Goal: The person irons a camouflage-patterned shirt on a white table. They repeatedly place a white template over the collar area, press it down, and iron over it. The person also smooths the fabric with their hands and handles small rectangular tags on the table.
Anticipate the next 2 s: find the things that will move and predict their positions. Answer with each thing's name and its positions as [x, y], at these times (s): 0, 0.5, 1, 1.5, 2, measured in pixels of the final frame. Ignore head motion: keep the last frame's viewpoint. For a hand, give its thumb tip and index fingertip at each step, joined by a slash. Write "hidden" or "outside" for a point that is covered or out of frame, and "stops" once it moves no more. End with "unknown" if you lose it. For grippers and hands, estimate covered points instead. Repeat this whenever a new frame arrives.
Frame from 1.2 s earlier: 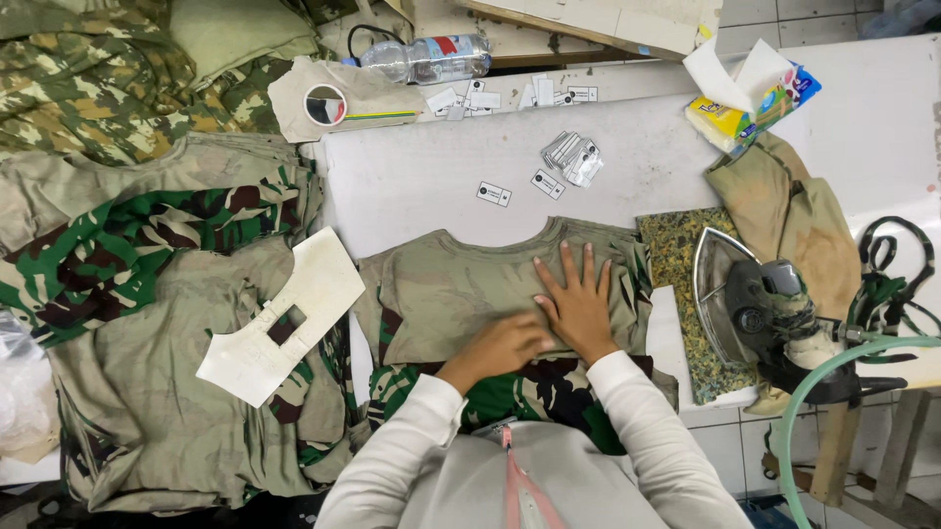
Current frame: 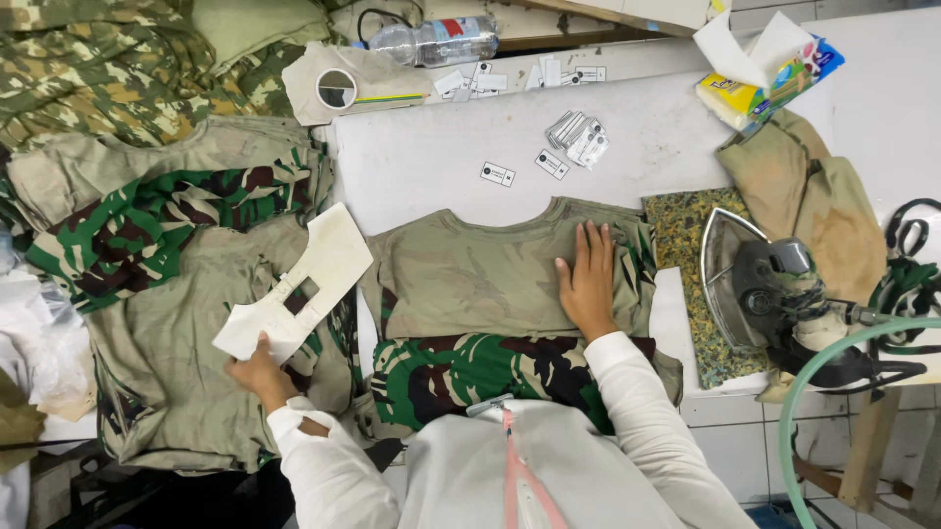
white collar template: [298, 291] [307, 302] [497, 278] [496, 268] [493, 258]
left hand: [265, 333]/[235, 353] [272, 336]/[254, 335] [425, 268]/[404, 261] [457, 276]/[446, 239] [449, 268]/[441, 234]
right hand: [559, 259]/[577, 229] [575, 257]/[587, 228] [589, 256]/[608, 223] [533, 277]/[554, 242] [530, 268]/[549, 232]

